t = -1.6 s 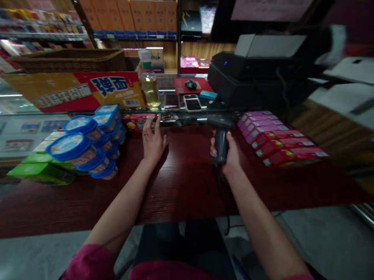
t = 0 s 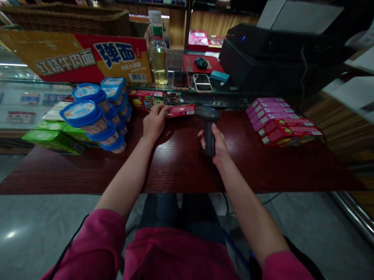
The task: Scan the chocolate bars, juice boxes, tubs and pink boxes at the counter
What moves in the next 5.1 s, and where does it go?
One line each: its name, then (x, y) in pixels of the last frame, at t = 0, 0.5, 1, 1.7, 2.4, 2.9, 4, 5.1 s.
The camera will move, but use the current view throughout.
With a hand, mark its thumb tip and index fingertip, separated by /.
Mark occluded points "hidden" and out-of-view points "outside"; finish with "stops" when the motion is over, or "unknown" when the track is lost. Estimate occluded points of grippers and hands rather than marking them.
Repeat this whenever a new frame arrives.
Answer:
black handheld barcode scanner: (208, 127) (207, 128) (211, 128) (208, 128) (285, 149) (333, 174) (216, 121) (221, 123)
red snack box: (179, 111) (180, 111) (168, 108) (150, 107) (146, 101) stops
red snack box: (292, 135) (292, 135) (292, 135) (292, 135) (292, 135) (296, 141) (193, 109) (176, 117)
left hand: (162, 116)/(171, 106) (162, 117)/(171, 107) (151, 116)/(158, 101) (157, 119)/(155, 99) (222, 137)/(227, 116) (275, 144)/(290, 138) (174, 118)/(182, 105) (159, 119)/(165, 108)
right hand: (212, 122)/(205, 130) (211, 123)/(201, 127) (216, 121)/(206, 128) (212, 123)/(203, 130) (298, 148)/(275, 149) (367, 175)/(321, 168) (219, 116)/(213, 124) (227, 116)/(217, 122)

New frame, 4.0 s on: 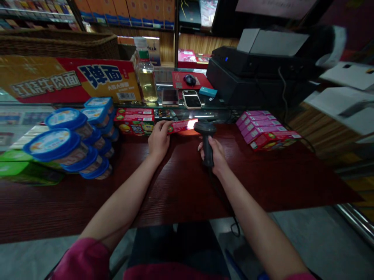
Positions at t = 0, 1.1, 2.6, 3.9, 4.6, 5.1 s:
black handheld barcode scanner: (206, 139) (212, 141) (307, 177) (213, 147) (220, 148) (216, 151)
red snack box: (183, 126) (166, 136) (132, 128) stops
red snack box: (276, 140) (276, 140) (279, 140) (182, 127) (183, 135) (179, 141)
left hand: (165, 136)/(172, 122) (148, 139)/(154, 127) (264, 151)/(272, 132) (166, 135)/(173, 127) (169, 138)/(174, 127) (186, 149)/(193, 135)
right hand: (209, 135)/(204, 141) (217, 135)/(208, 140) (310, 174)/(302, 175) (212, 149)/(211, 150) (219, 149)/(216, 150) (216, 152)/(213, 152)

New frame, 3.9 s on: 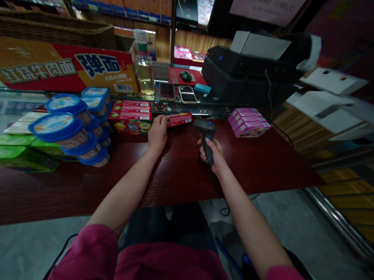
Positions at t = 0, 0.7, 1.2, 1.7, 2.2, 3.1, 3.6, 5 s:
black handheld barcode scanner: (206, 138) (212, 138) (209, 141) (209, 141) (253, 145) (282, 152) (221, 139) (215, 140)
red snack box: (178, 120) (179, 127) (175, 132) (134, 132) (128, 126) stops
pink snack box: (253, 129) (253, 129) (253, 129) (253, 129) (253, 129) (254, 134) (187, 124) (166, 148)
left hand: (163, 127)/(169, 120) (166, 130)/(171, 120) (181, 139)/(188, 127) (137, 139)/(148, 129) (168, 139)/(171, 121) (241, 137)/(248, 132) (173, 129)/(181, 121) (145, 148)/(150, 139)
right hand: (205, 139)/(204, 141) (211, 139)/(209, 141) (208, 141)/(206, 142) (209, 141)/(206, 141) (254, 145)/(252, 147) (293, 151)/(276, 155) (223, 138)/(219, 144) (215, 138)/(213, 141)

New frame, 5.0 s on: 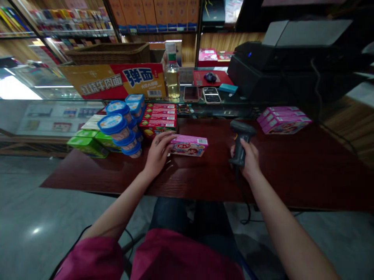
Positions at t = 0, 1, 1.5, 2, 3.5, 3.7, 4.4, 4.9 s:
black handheld barcode scanner: (241, 140) (240, 143) (322, 152) (336, 152) (246, 148) (246, 148) (215, 152) (241, 149)
pink snack box: (189, 145) (157, 137) (156, 133) stops
pink snack box: (288, 124) (288, 124) (288, 124) (292, 123) (218, 130) (206, 147) (159, 151) (157, 145)
left hand: (171, 144)/(176, 137) (160, 144)/(167, 131) (232, 148)/(246, 132) (277, 130)/(288, 122) (203, 138)/(212, 131) (190, 149)/(197, 142) (157, 157)/(163, 143) (157, 154)/(163, 138)
right hand: (240, 138)/(238, 142) (241, 141)/(239, 145) (324, 147)/(317, 153) (340, 148)/(327, 153) (249, 144)/(243, 149) (249, 144)/(242, 150) (215, 148)/(213, 152) (246, 142)/(237, 149)

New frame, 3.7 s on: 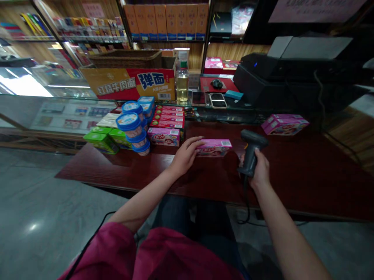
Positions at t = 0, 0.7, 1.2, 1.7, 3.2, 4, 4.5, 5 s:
black handheld barcode scanner: (251, 151) (221, 152) (246, 151) (305, 143) (240, 140) (260, 141) (211, 149) (216, 148)
pink snack box: (213, 148) (168, 149) (166, 144) (165, 140) stops
pink snack box: (288, 125) (288, 125) (288, 125) (288, 125) (213, 128) (219, 139) (168, 158) (164, 150)
left hand: (197, 149)/(205, 142) (166, 155)/(172, 142) (165, 152)/(172, 137) (250, 151)/(264, 135) (200, 134)/(205, 126) (203, 144)/(208, 133) (151, 160)/(159, 150) (158, 159)/(166, 147)
right hand: (255, 146)/(248, 152) (222, 149)/(219, 153) (251, 145)/(243, 151) (314, 138)/(302, 145) (243, 140)/(237, 142) (264, 139)/(255, 142) (216, 150)/(211, 152) (218, 146)/(212, 149)

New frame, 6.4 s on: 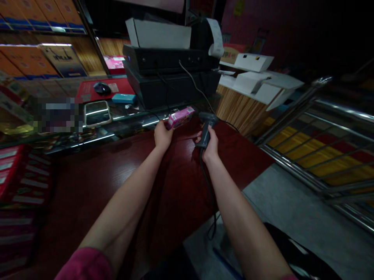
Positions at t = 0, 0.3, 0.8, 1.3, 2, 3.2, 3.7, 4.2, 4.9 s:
black handheld barcode scanner: (206, 128) (195, 135) (141, 182) (141, 186) (113, 195) outside (103, 266) (158, 220) (160, 208)
pink snack box: (180, 118) (145, 146) (96, 172) (97, 173) outside outside outside (94, 219) (102, 192)
left hand: (172, 129)/(168, 123) (130, 160)/(133, 144) (90, 181)/(89, 167) (91, 182)/(88, 167) outside outside outside (78, 222)/(85, 205) (95, 197)/(91, 182)
right hand: (209, 123)/(204, 128) (197, 131)/(191, 136) (139, 185)/(146, 181) (135, 192)/(143, 182) (111, 198)/(117, 196) outside unknown

